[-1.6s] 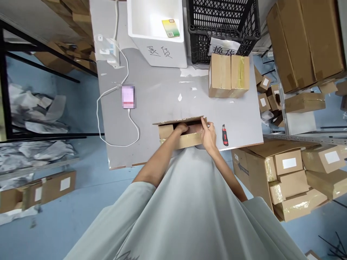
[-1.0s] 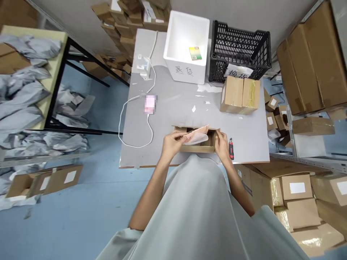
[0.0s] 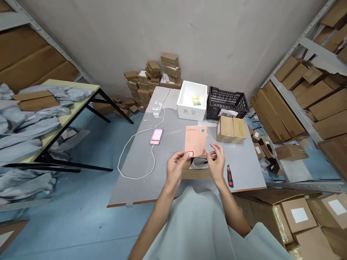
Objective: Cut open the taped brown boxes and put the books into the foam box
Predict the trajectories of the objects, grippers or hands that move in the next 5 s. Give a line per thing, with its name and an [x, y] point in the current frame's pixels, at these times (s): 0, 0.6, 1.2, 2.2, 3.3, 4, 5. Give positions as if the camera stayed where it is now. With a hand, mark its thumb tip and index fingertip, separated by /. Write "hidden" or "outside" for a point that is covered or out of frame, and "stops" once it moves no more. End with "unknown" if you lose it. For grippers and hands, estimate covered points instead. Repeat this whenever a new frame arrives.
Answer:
small peach-colored book: [196, 141] [197, 144] [186, 157] [208, 128] [219, 133] [227, 139] [235, 140]
left hand: [189, 153]/[188, 152] [187, 156]/[179, 146] [176, 156]/[180, 156] [194, 140]/[193, 141] [208, 147]/[206, 147] [221, 149]/[214, 146] [223, 148]/[215, 143]
right hand: [206, 150]/[207, 146] [201, 150]/[201, 156] [193, 160]/[193, 151] [217, 133]/[214, 132] [229, 145]/[227, 133] [241, 147]/[230, 150] [243, 146]/[231, 144]

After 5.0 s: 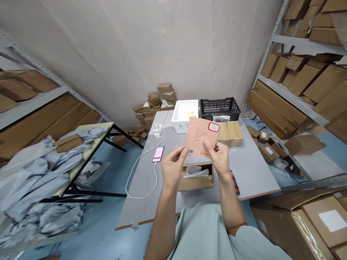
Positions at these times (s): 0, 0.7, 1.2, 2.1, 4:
open brown cardboard box: [196, 176] [196, 176] [196, 176] [196, 176] [85, 254]
small peach-colored book: [202, 137] [195, 130] [195, 139] [191, 158] hidden
right hand: [204, 141]/[201, 142] [187, 147]/[188, 137] [202, 141]/[195, 144] [194, 162]/[195, 164] [91, 251]/[107, 244]

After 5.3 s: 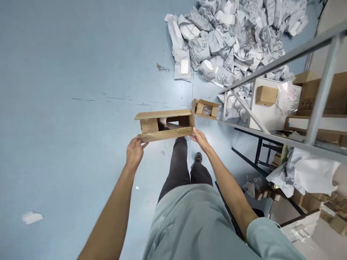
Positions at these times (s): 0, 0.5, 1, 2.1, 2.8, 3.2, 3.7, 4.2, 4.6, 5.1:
open brown cardboard box: [165, 125] [174, 111] [180, 110] stops
left hand: [142, 138]/[144, 137] [163, 112]/[161, 110] unknown

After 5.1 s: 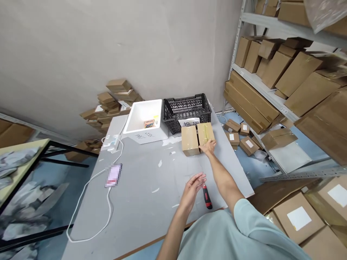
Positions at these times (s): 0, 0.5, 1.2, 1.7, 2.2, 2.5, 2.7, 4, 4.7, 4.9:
brown box with yellowish tape: [206, 136] [190, 184] [153, 213] [148, 216] [152, 209] [152, 208] [149, 212] [153, 215] [156, 208] [154, 209]
left hand: [202, 177]/[203, 174] [143, 198]/[150, 191] [135, 238]/[141, 219] [130, 219]/[136, 212] [136, 242]/[140, 226] [140, 239]/[143, 229] [130, 234]/[135, 226] [136, 235]/[141, 222] [140, 232]/[140, 220] [140, 236]/[142, 224]
right hand: [200, 146]/[209, 141] [193, 206]/[202, 190] [167, 218]/[180, 193] [165, 206]/[174, 199] [164, 222]/[178, 206] [164, 218]/[175, 205] [166, 212]/[174, 204] [166, 219]/[173, 210] [167, 221]/[181, 204] [164, 225]/[176, 208]

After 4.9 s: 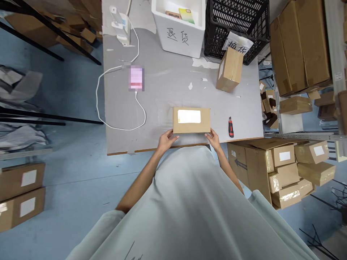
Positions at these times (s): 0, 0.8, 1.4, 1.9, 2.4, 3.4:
left hand: [181, 134]/[176, 128] [173, 120]/[175, 125] [182, 122]/[179, 118] [173, 119]/[171, 117] [179, 120]/[180, 124] [176, 127]/[169, 121]
right hand: [204, 132]/[207, 126] [213, 124]/[214, 121] [206, 122]/[206, 116] [198, 120]/[200, 116] [215, 119]/[218, 114] [208, 121]/[209, 121]

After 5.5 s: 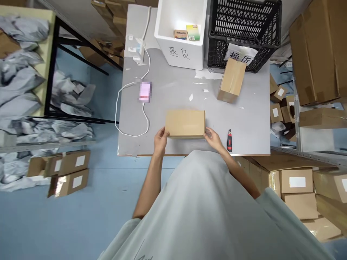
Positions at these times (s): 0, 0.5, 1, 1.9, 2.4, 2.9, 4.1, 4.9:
brown box with yellowish tape: [185, 123] [193, 126] [193, 126] [193, 126] [187, 127] [182, 127] [183, 135] [182, 135]
taped brown box with white label: [232, 80] [232, 80] [237, 85] [252, 80] stops
red and black utility knife: [229, 141] [229, 141] [229, 141] [231, 136] [209, 130] [203, 135] [169, 139] [166, 139]
left hand: [169, 131]/[169, 126] [202, 105]/[194, 98] [240, 97]/[235, 95] [187, 133]/[171, 125] [169, 119]/[170, 115] [167, 131]/[168, 123] [173, 144]/[176, 131] [173, 143]/[175, 129]
right hand: [202, 134]/[202, 128] [226, 106]/[230, 104] [237, 97]/[239, 94] [226, 141]/[229, 138] [211, 122]/[211, 127] [210, 129]/[210, 132] [176, 139]/[184, 137] [174, 138]/[181, 135]

